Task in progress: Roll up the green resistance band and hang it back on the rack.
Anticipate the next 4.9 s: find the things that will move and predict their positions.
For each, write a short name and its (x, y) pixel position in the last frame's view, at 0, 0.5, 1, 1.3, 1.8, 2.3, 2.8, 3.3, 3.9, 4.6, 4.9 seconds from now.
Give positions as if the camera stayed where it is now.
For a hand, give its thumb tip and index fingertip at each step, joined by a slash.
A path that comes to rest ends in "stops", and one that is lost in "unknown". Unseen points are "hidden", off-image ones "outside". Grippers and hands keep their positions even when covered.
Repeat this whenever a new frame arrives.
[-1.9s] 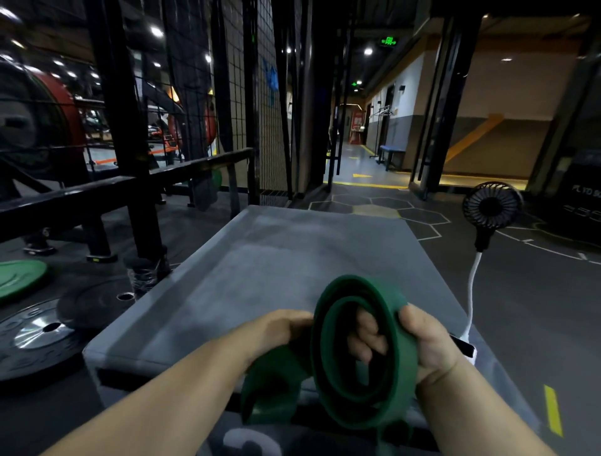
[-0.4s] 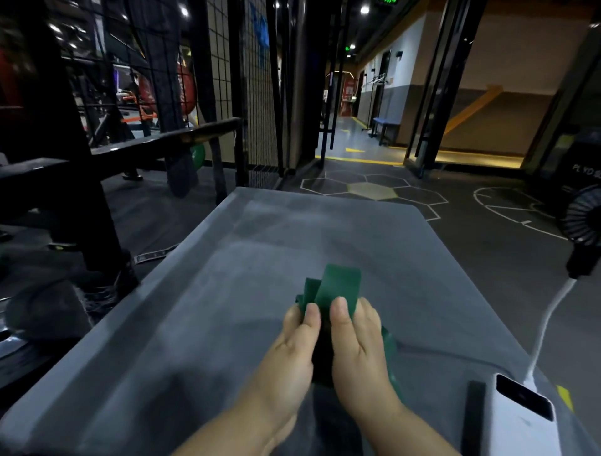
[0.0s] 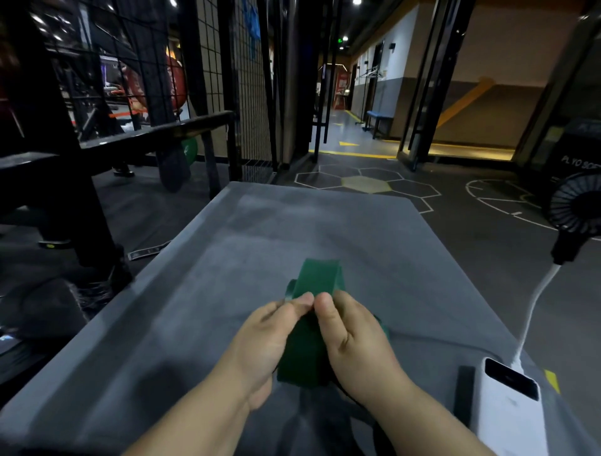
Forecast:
dark green resistance band: (315, 324) (273, 319) (263, 322) (277, 325) (246, 288) (214, 285) (228, 284) (204, 281) (215, 288) (207, 288) (223, 288)
left hand: (312, 297)/(326, 306) (235, 263)/(268, 278) (219, 263)/(244, 281) (238, 272)/(265, 284) (166, 245)/(182, 261) (116, 244)/(131, 240) (158, 244)/(159, 261) (112, 238)/(116, 251) (133, 242)/(148, 254) (111, 243)/(131, 245) (137, 244)/(156, 245)
right hand: (330, 295)/(322, 323) (342, 332)/(358, 331) (335, 316)/(334, 335) (310, 322)/(296, 332) (385, 321)/(376, 315) (393, 352)/(380, 307) (336, 336)/(347, 313) (363, 308)/(358, 299) (326, 357)/(345, 354) (369, 349)/(374, 340) (338, 360)/(365, 337)

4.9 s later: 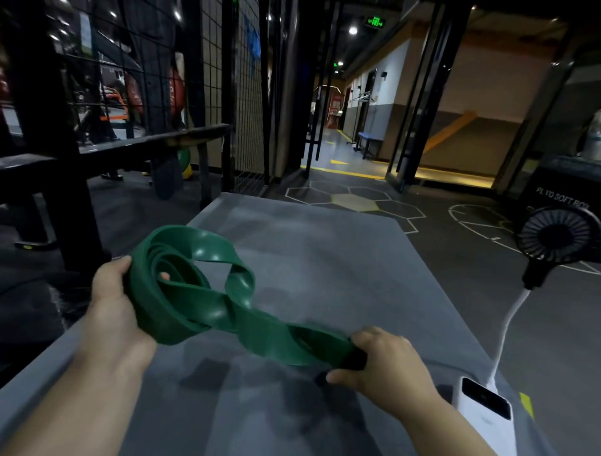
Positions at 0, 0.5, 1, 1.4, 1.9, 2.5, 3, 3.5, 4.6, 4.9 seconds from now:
dark green resistance band: (214, 299) (218, 303) (209, 300) (202, 303) (221, 300) (269, 331) (293, 340) (291, 344) (334, 364) (342, 393)
left hand: (131, 251)/(151, 253) (148, 256)/(175, 269) (122, 253)/(146, 262) (112, 252)/(133, 259) (141, 256)/(164, 264) (243, 282)/(261, 294) (273, 303)/(304, 314) (263, 297)/(298, 304) (313, 358)/(278, 300) (311, 401)/(315, 306)
right hand: (322, 375)/(349, 352) (327, 361)/(335, 345) (333, 392)/(332, 375) (382, 334)/(364, 315) (383, 310)/(376, 315) (364, 299)/(345, 307) (313, 319)/(314, 318) (304, 336)/(296, 344) (335, 370)/(318, 332) (350, 374)/(313, 347)

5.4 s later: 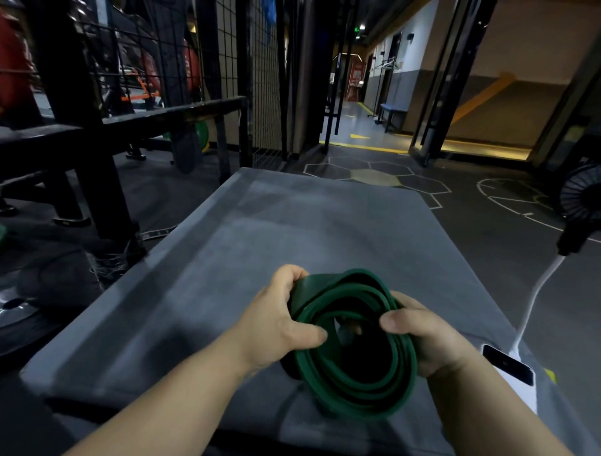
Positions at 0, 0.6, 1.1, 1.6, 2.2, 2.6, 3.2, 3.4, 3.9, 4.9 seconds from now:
dark green resistance band: (352, 343) (363, 357) (342, 352) (345, 351) (321, 324) (328, 324) (329, 324) (311, 329) (335, 320) (117, 270)
left hand: (331, 339)/(314, 289) (351, 347)/(351, 302) (311, 325)/(335, 290) (320, 323)/(331, 294) (300, 304)/(304, 273) (311, 325)/(313, 278) (318, 312)/(328, 281) (309, 290)/(318, 283) (315, 339)/(306, 282) (56, 256)/(80, 212)
right hand: (373, 323)/(341, 316) (363, 317)/(317, 310) (362, 334)/(320, 316) (354, 320)/(311, 306) (332, 311)/(330, 292) (342, 301)/(334, 286) (340, 295)/(326, 281) (314, 346)/(314, 288) (348, 310)/(333, 281) (105, 259)/(116, 218)

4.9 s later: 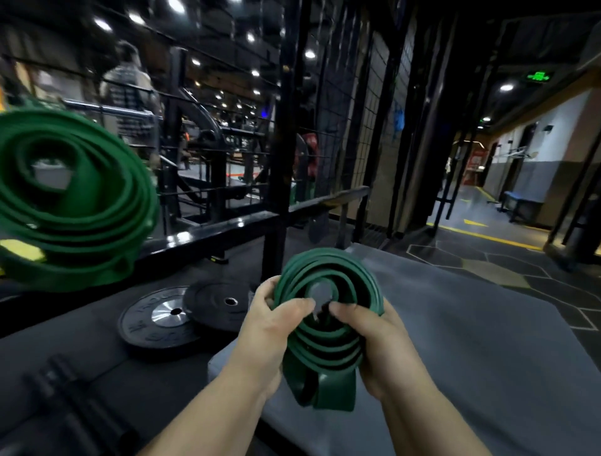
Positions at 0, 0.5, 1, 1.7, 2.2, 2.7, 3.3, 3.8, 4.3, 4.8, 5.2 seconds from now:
dark green resistance band: (327, 318) (253, 236) (202, 165) (194, 164) (195, 171) hidden hidden hidden hidden hidden hidden
left hand: (317, 305)/(303, 278) (242, 229)/(230, 212) (189, 171)/(214, 172) unknown
right hand: (331, 312)/(325, 287) (260, 217)/(266, 195) (207, 145)/(200, 134) (191, 138)/(189, 139) (196, 155)/(184, 137) unknown

